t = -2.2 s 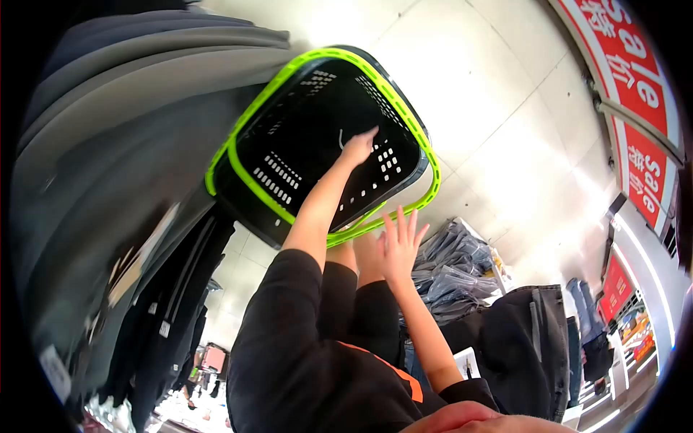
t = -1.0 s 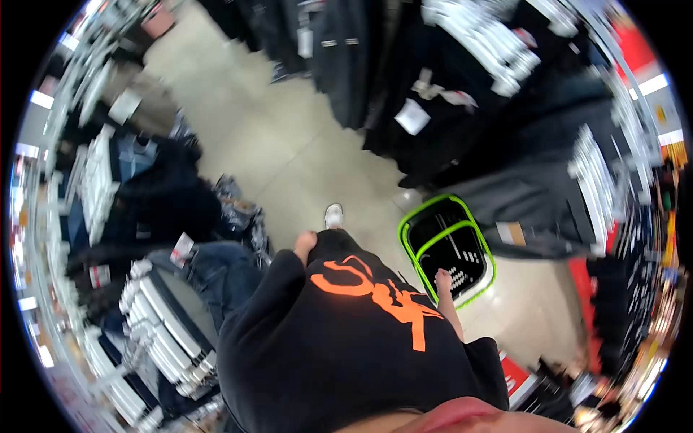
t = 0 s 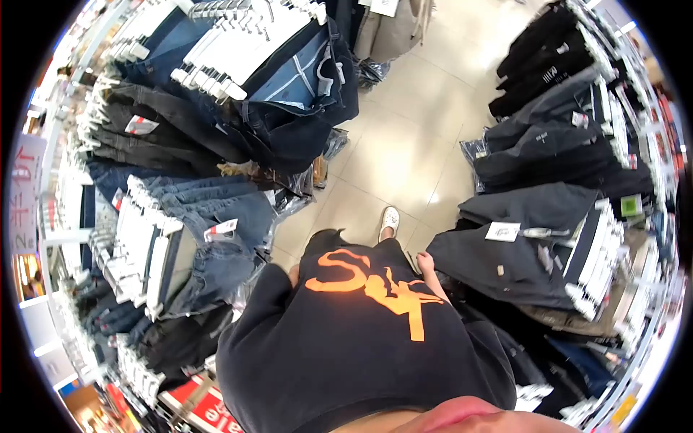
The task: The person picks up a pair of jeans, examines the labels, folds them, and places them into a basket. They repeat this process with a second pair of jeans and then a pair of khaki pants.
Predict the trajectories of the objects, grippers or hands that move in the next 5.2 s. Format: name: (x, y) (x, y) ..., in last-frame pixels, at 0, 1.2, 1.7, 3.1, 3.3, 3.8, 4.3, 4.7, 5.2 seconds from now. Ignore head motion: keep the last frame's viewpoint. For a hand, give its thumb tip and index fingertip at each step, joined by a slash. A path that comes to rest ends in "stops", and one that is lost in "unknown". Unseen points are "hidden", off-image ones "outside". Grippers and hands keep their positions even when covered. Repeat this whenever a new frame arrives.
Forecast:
dark navy jeans: (298, 106) (302, 119) (313, 124) (345, 93) (349, 94) (330, 85) (305, 92) (305, 92) (311, 95)
left hand: (304, 271)/(303, 273) (338, 80)/(317, 67) (322, 76)/(322, 77) (399, 43)/(394, 46) (406, 48)/(401, 50) (418, 73)/(399, 67) (398, 129)/(385, 124) (327, 199)/(316, 191) (291, 220)/(284, 212)
right hand: (418, 254)/(418, 251) (334, 73)/(337, 58) (335, 82)/(337, 64) (409, 39)/(393, 47) (413, 37)/(398, 43) (397, 53)/(389, 56) (365, 46)/(365, 35) (270, 147)/(271, 128) (263, 148)/(269, 140)

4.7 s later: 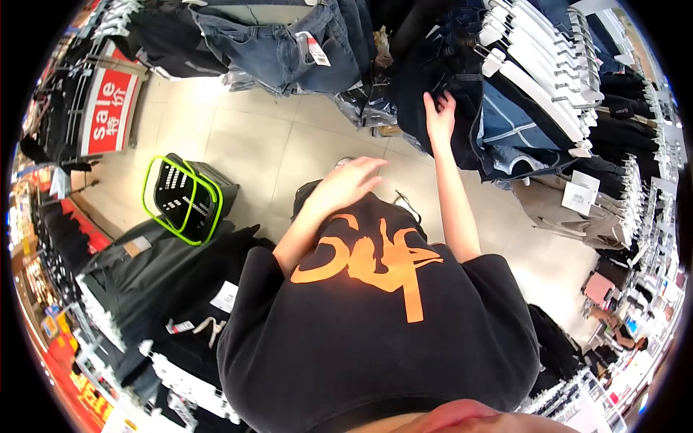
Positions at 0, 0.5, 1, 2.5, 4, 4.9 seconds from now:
dark navy jeans: (482, 121) (482, 130) (493, 132) (506, 133) (500, 136) (495, 134)
left hand: (379, 179)/(385, 162) (347, 138)/(354, 126) (387, 91)/(395, 72) (435, 82)/(440, 76) (432, 102)/(446, 97) (411, 132)/(428, 131)
right hand: (425, 95)/(445, 92) (423, 88)/(431, 92) (426, 87)/(423, 100) (488, 71)/(473, 70) (480, 77)/(470, 56) (471, 93)/(438, 69)

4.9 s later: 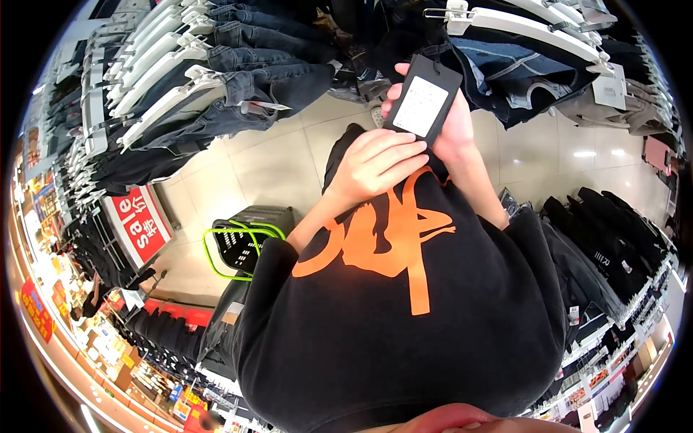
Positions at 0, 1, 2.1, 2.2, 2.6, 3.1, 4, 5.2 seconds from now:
dark navy jeans: (498, 76) (473, 67) (473, 67) (473, 67) (472, 75) (468, 75) (459, 86) (480, 124)
left hand: (406, 164)/(423, 157) (385, 187)/(386, 165) (503, 199)/(496, 185) (495, 183)/(489, 169) (476, 56)/(435, 36) (437, 48)/(426, 31) (409, 83)/(401, 71) (518, 136)/(520, 128)
right hand: (450, 72)/(396, 68) (438, 165)/(442, 150) (544, 179)/(539, 162) (563, 173)/(559, 154) (514, 63)/(518, 25) (451, 30)/(462, 9) (571, 66)/(586, 51) (569, 108)/(576, 78)

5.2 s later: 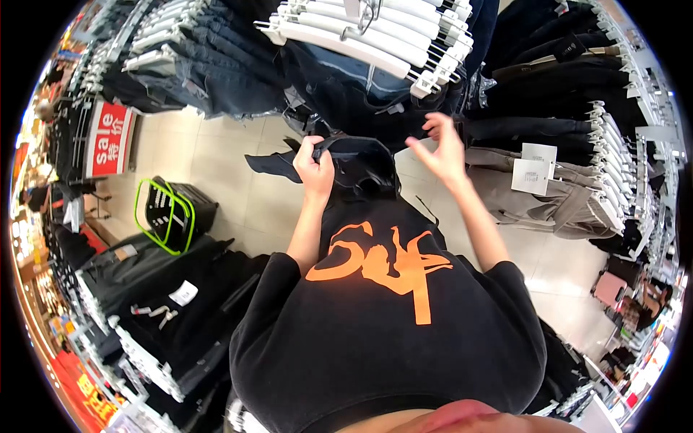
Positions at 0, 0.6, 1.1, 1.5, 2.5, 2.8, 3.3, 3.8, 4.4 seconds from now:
dark navy jeans: (352, 168) (350, 209) (383, 183) (391, 190) (377, 285) (385, 278) (385, 295) (402, 274) (396, 288)
left hand: (319, 150)/(321, 142) (270, 234)/(266, 222) (273, 205)/(285, 190) (284, 223)/(292, 209) (381, 306)/(383, 289) (371, 302)/(380, 292) (355, 277)/(366, 261) (436, 305)/(443, 291) (366, 324)/(354, 286)
right hand: (408, 144)/(430, 115) (440, 158)/(429, 154) (482, 126)/(472, 117) (496, 163)/(486, 159) (391, 302)/(368, 270) (401, 313)/(387, 277) (421, 323)/(408, 321) (384, 258)/(367, 243) (377, 277)/(370, 275)

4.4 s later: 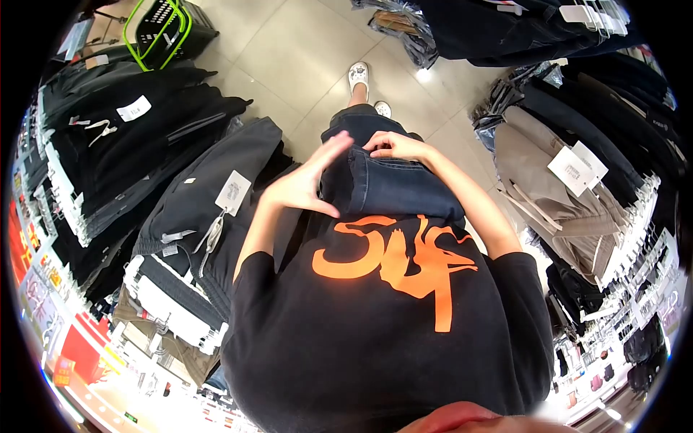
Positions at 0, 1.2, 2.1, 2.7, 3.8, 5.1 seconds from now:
dark navy jeans: (390, 182) (333, 101) (153, 31) (136, 21) (161, 33) hidden
left hand: (339, 206)/(353, 144) (303, 96)/(303, 97) (140, 60)/(147, 57) (128, 40)/(133, 49) (155, 45)/(153, 45) outside
right hand: (372, 157)/(363, 151) (362, 91)/(360, 98) (161, 7)/outside (131, 6)/(139, 5) (170, 25)/(168, 17) outside

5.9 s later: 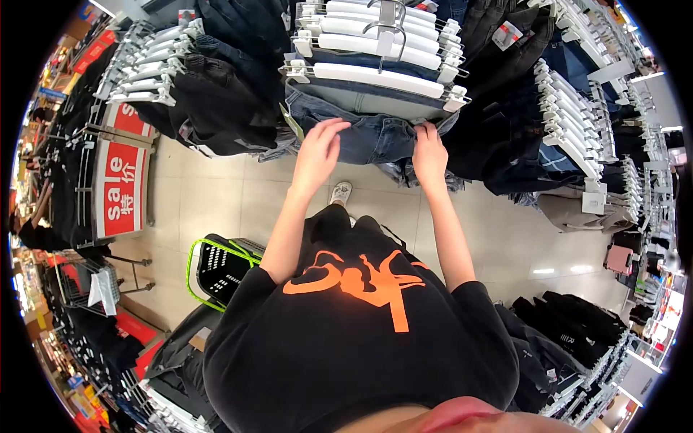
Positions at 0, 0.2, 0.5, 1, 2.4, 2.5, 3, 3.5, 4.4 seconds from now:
faded gray-blue jeans with green tag: (368, 130) (362, 129) (351, 131) (340, 140) (349, 142) (353, 145) (377, 142) (374, 134) (376, 126)
left hand: (337, 137)/(347, 124) (368, 151)/(380, 130) (379, 149)/(381, 141) (374, 126)/(367, 133) (335, 142)/(337, 135) (306, 111)/(300, 93) (290, 122)/(286, 101) (271, 104)/(280, 107) (259, 97)/(269, 97)
right hand: (421, 143)/(418, 126) (405, 145)/(401, 140) (393, 151)/(397, 146) (386, 153)/(380, 148) (381, 149)/(385, 151) (393, 145)/(396, 148) (333, 134)/(333, 123) (309, 137)/(303, 131) unknown

